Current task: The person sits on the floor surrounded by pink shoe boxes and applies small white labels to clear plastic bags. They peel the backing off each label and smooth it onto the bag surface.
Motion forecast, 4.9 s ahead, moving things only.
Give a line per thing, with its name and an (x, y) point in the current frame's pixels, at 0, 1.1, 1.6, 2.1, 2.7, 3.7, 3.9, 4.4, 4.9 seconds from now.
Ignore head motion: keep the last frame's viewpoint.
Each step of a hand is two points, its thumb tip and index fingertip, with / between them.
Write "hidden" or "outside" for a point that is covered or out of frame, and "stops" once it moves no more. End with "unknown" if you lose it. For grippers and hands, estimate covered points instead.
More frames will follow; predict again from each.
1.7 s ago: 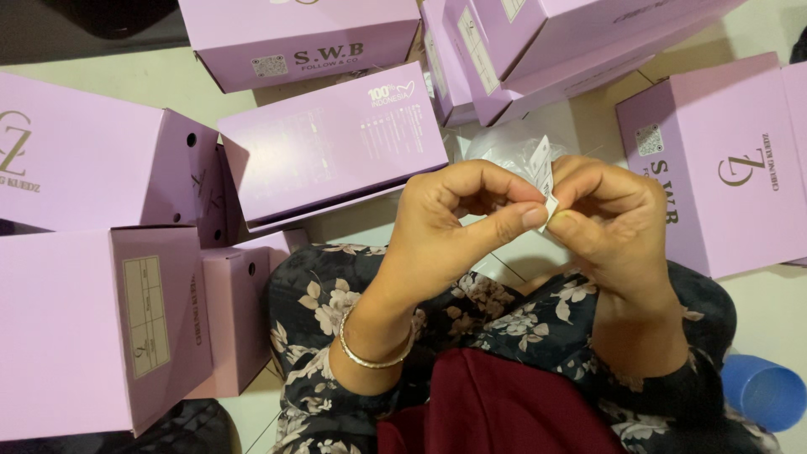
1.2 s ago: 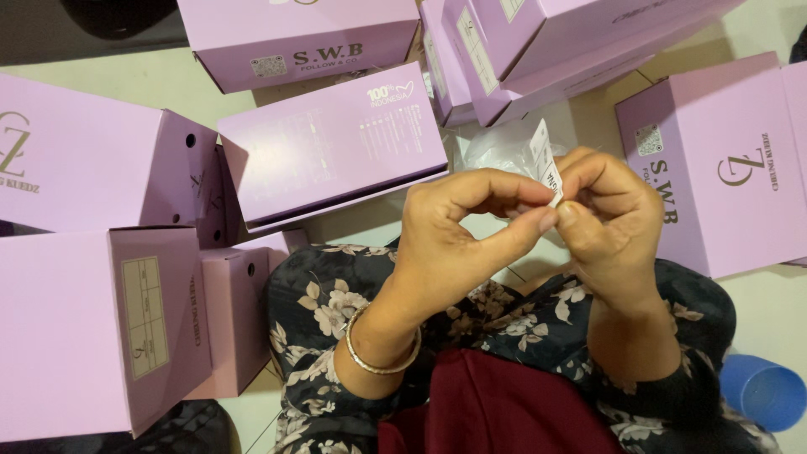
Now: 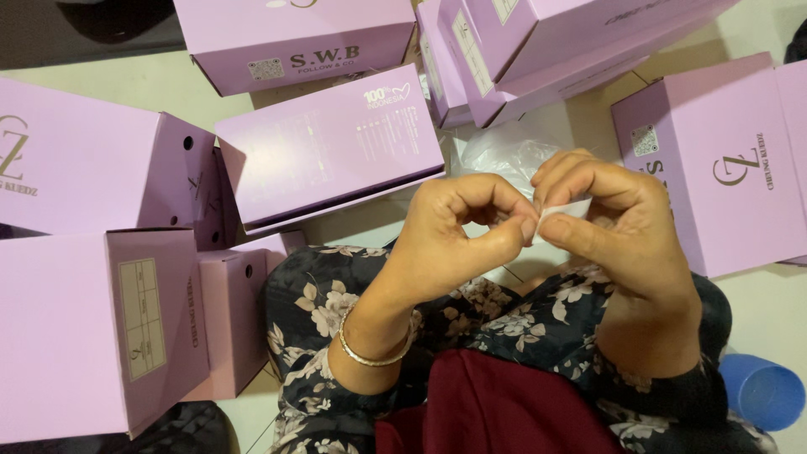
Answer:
small white printed label: (560, 217) (560, 224) (541, 184) (494, 154) (501, 156) (507, 165) (507, 162) (526, 179) (517, 173)
left hand: (528, 223)/(531, 223) (531, 239)/(530, 235) (516, 214)/(513, 213) (525, 201)/(514, 207) (523, 201)/(514, 203) (520, 204)/(515, 200) (524, 205)/(514, 202) (523, 204)/(520, 199) (531, 207)/(519, 206)
right hand: (547, 230)/(553, 226) (546, 238)/(557, 236) (535, 217)/(567, 181) (540, 202)/(541, 193) (537, 195)/(539, 194) (540, 200)/(542, 200) (537, 202)/(542, 204) (541, 196)/(542, 195) (540, 197)/(549, 206)

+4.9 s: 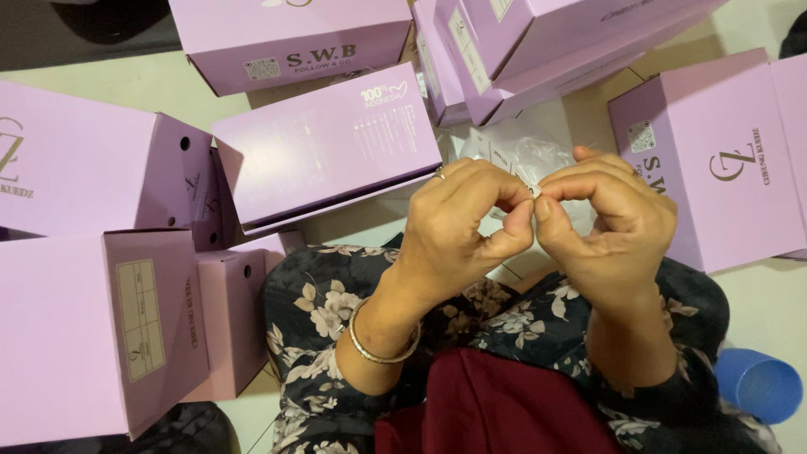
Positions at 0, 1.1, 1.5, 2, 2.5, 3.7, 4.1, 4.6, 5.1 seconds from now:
small white printed label: (514, 170) (514, 179) (541, 208) (516, 181) (539, 203) (539, 198) (544, 192) (548, 176) (553, 168)
left hand: (529, 204)/(517, 203) (542, 217)/(528, 217) (535, 221)/(533, 219) (539, 221)/(530, 219) (533, 224)/(528, 222) (530, 209)/(531, 209) (536, 206)/(532, 191) (514, 182)/(516, 168) (506, 171)/(504, 162)
right hand: (538, 194)/(546, 203) (548, 211)/(554, 206) (554, 218)/(557, 221) (551, 209)/(559, 214) (548, 213)/(554, 223) (542, 224)/(546, 205) (556, 209)/(557, 198) (606, 177)/(587, 160) (577, 171)/(581, 176)

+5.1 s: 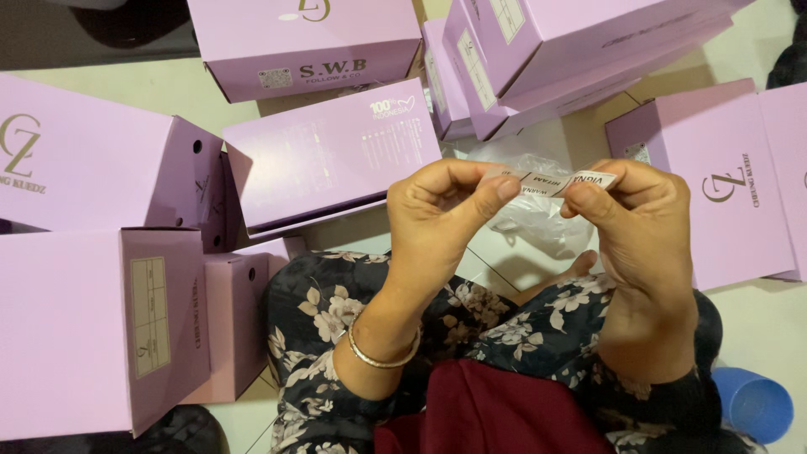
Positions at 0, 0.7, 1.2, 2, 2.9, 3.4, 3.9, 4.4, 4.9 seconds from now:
small white printed label: (552, 184) (541, 194) (555, 207) (549, 231) (548, 220) (558, 225) (553, 210) (551, 172) (529, 187)
left hand: (507, 186)/(505, 177) (532, 196)/(515, 188) (529, 211)/(532, 200) (534, 229)/(539, 225) (534, 230)/(540, 215) (538, 223)/(538, 211) (527, 214)/(534, 209) (529, 212)/(541, 193) (542, 219)/(542, 205)
right hand: (575, 188)/(578, 193) (538, 206)/(551, 195) (555, 225)/(572, 192) (555, 220)/(567, 228) (556, 221)/(569, 220) (566, 225)/(585, 210) (565, 203)/(578, 191) (541, 205)/(564, 191) (556, 225)/(568, 214)

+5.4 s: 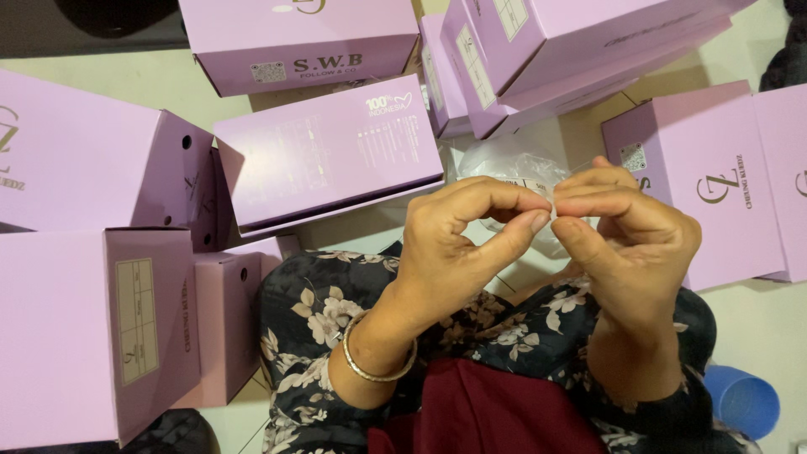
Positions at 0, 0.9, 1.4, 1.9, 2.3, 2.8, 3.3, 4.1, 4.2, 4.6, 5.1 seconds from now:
small white printed label: (535, 193) (543, 192) (541, 190) (540, 190) (541, 189) (539, 184) (536, 189) (537, 188) (537, 189) (524, 174) (523, 156)
left hand: (540, 216)/(540, 199) (539, 212)/(539, 196) (534, 210)/(538, 195) (534, 211)/(537, 196) (534, 209)/(538, 194) (533, 210)/(535, 193) (531, 215)/(531, 201) (542, 221)/(545, 203) (539, 220)/(542, 202) (530, 206)/(528, 199) (510, 184)/(509, 184)
right hand: (555, 222)/(563, 209) (552, 221)/(558, 212) (552, 213)/(556, 211) (554, 210)/(557, 208) (552, 207)/(557, 207) (549, 210)/(556, 207) (542, 213)/(554, 213) (551, 207)/(560, 210) (552, 206)/(561, 210) (541, 204)/(548, 204) (526, 190)/(530, 193)

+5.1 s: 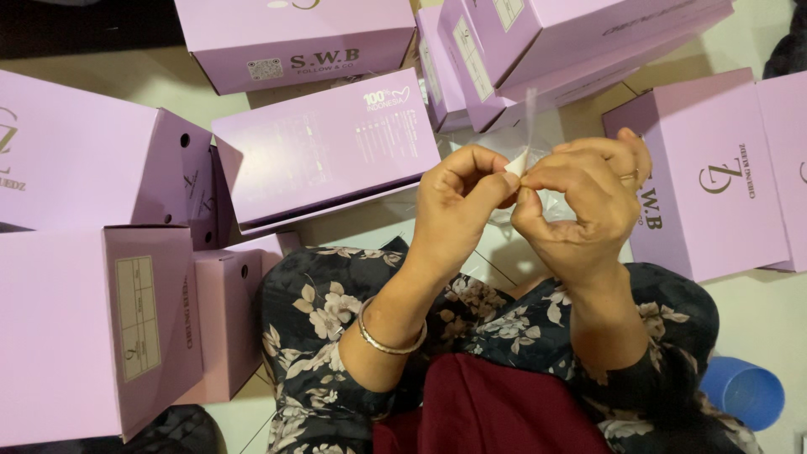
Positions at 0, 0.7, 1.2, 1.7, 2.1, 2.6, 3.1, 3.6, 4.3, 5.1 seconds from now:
small white printed label: (523, 149) (556, 194) (569, 203) (574, 209) (583, 206) (581, 208) (575, 210) (568, 203) (538, 183) (518, 183)
left hand: (510, 177)/(510, 178) (516, 201)/(511, 198) (527, 211)/(527, 204) (529, 213)/(530, 209) (538, 222)/(540, 217) (536, 217)/(534, 208) (532, 212)/(529, 207) (525, 216)/(530, 215) (529, 206)/(527, 204) (533, 225)/(524, 217)
right hand: (527, 183)/(531, 186) (530, 203)/(534, 193) (544, 201)/(550, 205) (550, 206)/(555, 211) (560, 207)/(559, 211) (554, 200)/(562, 206) (546, 201)/(556, 207) (550, 207)/(550, 205) (539, 214)/(556, 201) (545, 223)/(560, 220)

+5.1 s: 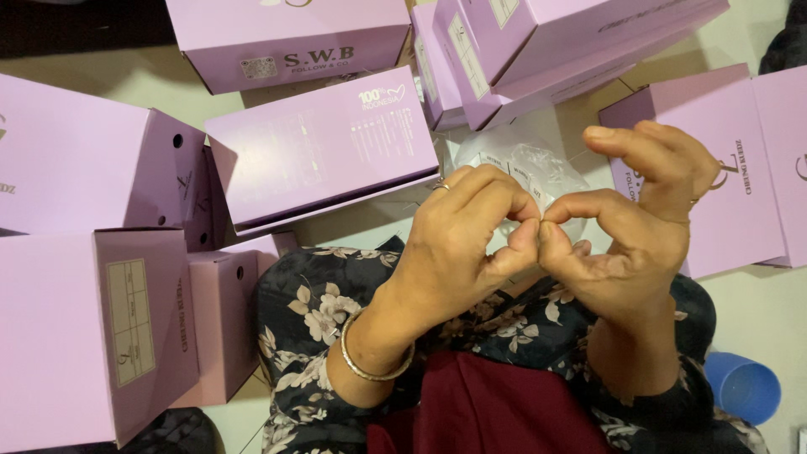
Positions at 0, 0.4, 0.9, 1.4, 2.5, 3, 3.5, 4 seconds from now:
small white printed label: (514, 180) (545, 209) (511, 178) (522, 172) (539, 196) (527, 169) (532, 186) (512, 171)
left hand: (530, 223)/(520, 214) (539, 233)/(532, 221) (530, 222)/(519, 213) (537, 218)/(524, 206) (534, 211)/(532, 208) (531, 207)/(521, 199) (537, 209)/(523, 203) (538, 208)/(524, 199)
right hand: (541, 220)/(556, 217) (552, 231)/(559, 221) (545, 224)/(554, 211) (542, 212)/(554, 205) (545, 193)/(547, 196) (546, 209)/(553, 202) (551, 208)/(556, 201) (546, 201)/(550, 196)

